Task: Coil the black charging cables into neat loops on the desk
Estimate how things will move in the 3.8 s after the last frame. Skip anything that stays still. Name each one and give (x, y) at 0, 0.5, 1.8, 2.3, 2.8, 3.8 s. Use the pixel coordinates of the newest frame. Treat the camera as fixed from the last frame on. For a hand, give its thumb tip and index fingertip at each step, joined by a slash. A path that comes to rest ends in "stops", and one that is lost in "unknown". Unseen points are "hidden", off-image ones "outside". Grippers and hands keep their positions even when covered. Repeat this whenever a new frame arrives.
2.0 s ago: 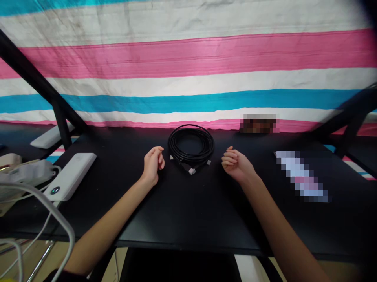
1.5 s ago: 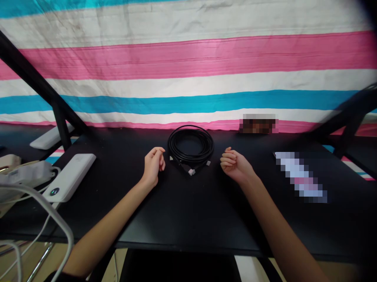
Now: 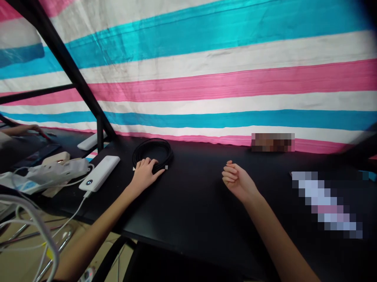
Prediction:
black charging cable: (153, 154) (151, 152) (131, 133) (206, 177) (201, 183) (196, 160)
left hand: (163, 169)/(158, 164) (165, 164)/(161, 160) (136, 138)/(134, 136) (200, 193)/(209, 190) (194, 166)/(192, 156) (172, 150)/(172, 154)
right hand: (227, 165)/(232, 164) (217, 167)/(218, 168) (216, 169)/(213, 169) (230, 156)/(209, 161) (217, 163)/(214, 167) (253, 152)/(246, 157)

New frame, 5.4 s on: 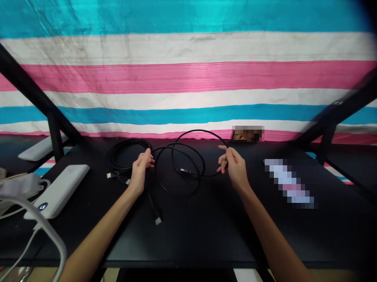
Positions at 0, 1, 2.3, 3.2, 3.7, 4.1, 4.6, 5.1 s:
black charging cable: (184, 163) (178, 157) (182, 174) (186, 175) (185, 181) (185, 180) (185, 203) (189, 177)
left hand: (149, 151)/(153, 160) (129, 146)/(128, 169) (143, 154)/(135, 176) (171, 169)/(164, 150) (172, 168)/(175, 165) (161, 157)/(172, 164) (179, 171)/(181, 181) (174, 169)/(170, 165)
right hand: (227, 147)/(218, 147) (233, 147)/(225, 151) (195, 172)/(185, 173) (199, 165)/(203, 150) (201, 165)/(196, 159) (201, 161)/(194, 161) (192, 170)/(185, 171) (209, 156)/(213, 170)

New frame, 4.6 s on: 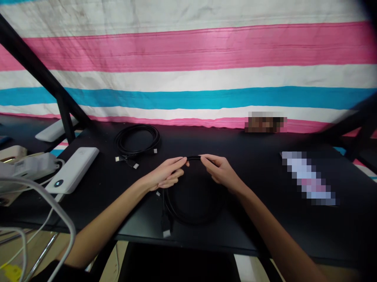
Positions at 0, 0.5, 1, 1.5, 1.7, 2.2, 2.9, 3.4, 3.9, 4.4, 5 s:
black charging cable: (192, 190) (198, 165) (204, 155) (207, 152) (200, 162) (195, 170) (194, 180) (194, 192) (189, 162) (195, 160) (200, 155)
left hand: (187, 158)/(190, 168) (183, 156)/(178, 152) (160, 140)/(161, 140) (181, 153)/(185, 149) (180, 152)/(186, 148) (174, 151)/(185, 153) (180, 151)/(182, 168) (189, 158)/(181, 172) (162, 141)/(162, 156) (179, 153)/(176, 160) (179, 154)/(179, 155)
right hand: (201, 158)/(194, 159) (223, 143)/(225, 159) (241, 139)/(237, 158) (240, 136)/(239, 154) (227, 141)/(230, 157) (213, 148)/(214, 153) (209, 150)/(206, 165) (201, 156)/(212, 177) (199, 161)/(192, 163) (206, 153)/(220, 176) (220, 147)/(218, 158)

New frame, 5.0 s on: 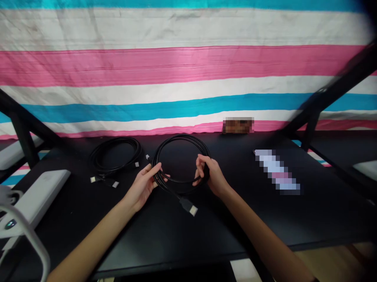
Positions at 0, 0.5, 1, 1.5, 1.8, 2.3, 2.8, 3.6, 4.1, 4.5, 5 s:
black charging cable: (181, 164) (177, 160) (180, 159) (180, 158) (180, 161) (177, 162) (178, 163) (176, 162) (180, 162) (178, 177) (175, 196)
left hand: (160, 166)/(160, 167) (156, 165)/(158, 164) (157, 164)/(160, 165) (169, 169)/(171, 175) (173, 175)/(178, 180) (161, 169)/(164, 176) (166, 168)/(172, 178) (166, 169)/(168, 177) (170, 175)/(161, 204) (149, 159)/(147, 176) (158, 161)/(170, 173)
right hand: (198, 155)/(197, 166) (185, 171)/(183, 156) (185, 194)/(179, 165) (181, 171)/(179, 171) (184, 167)/(184, 168) (188, 162)/(186, 159) (195, 157)/(194, 150) (192, 159)/(191, 154) (198, 154)/(195, 151) (192, 159)/(187, 152) (185, 164)/(179, 163)

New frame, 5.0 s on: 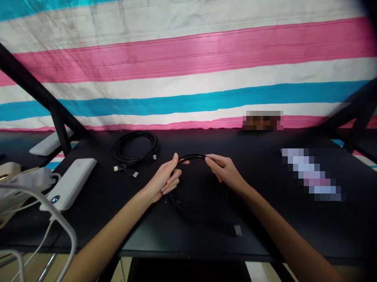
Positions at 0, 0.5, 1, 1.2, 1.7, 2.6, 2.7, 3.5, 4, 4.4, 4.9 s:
black charging cable: (195, 190) (196, 199) (196, 202) (196, 202) (187, 179) (192, 158) (196, 154) (200, 146) (198, 148) (191, 161) (194, 168)
left hand: (178, 154)/(189, 167) (187, 162)/(191, 171) (189, 170)/(192, 162) (188, 169)/(192, 163) (172, 155)/(172, 149) (177, 156)/(175, 162) (180, 159)/(177, 168) (180, 155)/(181, 168) (178, 157)/(172, 155) (175, 157)/(168, 144) (177, 161)/(176, 152)
right hand: (206, 158)/(198, 157) (201, 166)/(192, 159) (199, 168)/(194, 164) (197, 168)/(193, 167) (202, 169)/(197, 168) (215, 151)/(215, 163) (220, 149)/(218, 161) (222, 153)/(219, 162) (222, 148)/(221, 162) (213, 151)/(217, 168) (208, 157)/(211, 140)

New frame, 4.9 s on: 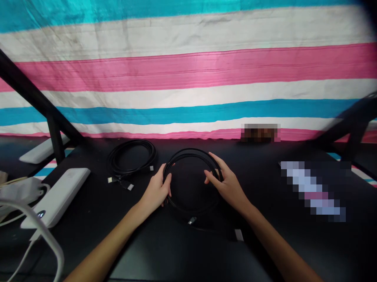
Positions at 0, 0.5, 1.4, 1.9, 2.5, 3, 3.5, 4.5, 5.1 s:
black charging cable: (192, 182) (194, 195) (195, 207) (196, 207) (196, 205) (202, 175) (194, 172) (194, 155) (192, 154)
left hand: (175, 174)/(173, 163) (182, 175)/(181, 168) (172, 171)/(181, 176) (173, 169)/(184, 177) (182, 175)/(178, 187) (183, 177)/(185, 186) (175, 168)/(176, 175) (184, 177)/(178, 162) (155, 165)/(151, 154)
right hand: (206, 170)/(209, 152) (209, 171)/(205, 159) (208, 166)/(198, 163) (205, 171)/(196, 173) (207, 172)/(212, 184) (221, 159)/(221, 169) (211, 166)/(211, 172) (210, 167)/(208, 160) (220, 161)/(218, 154)

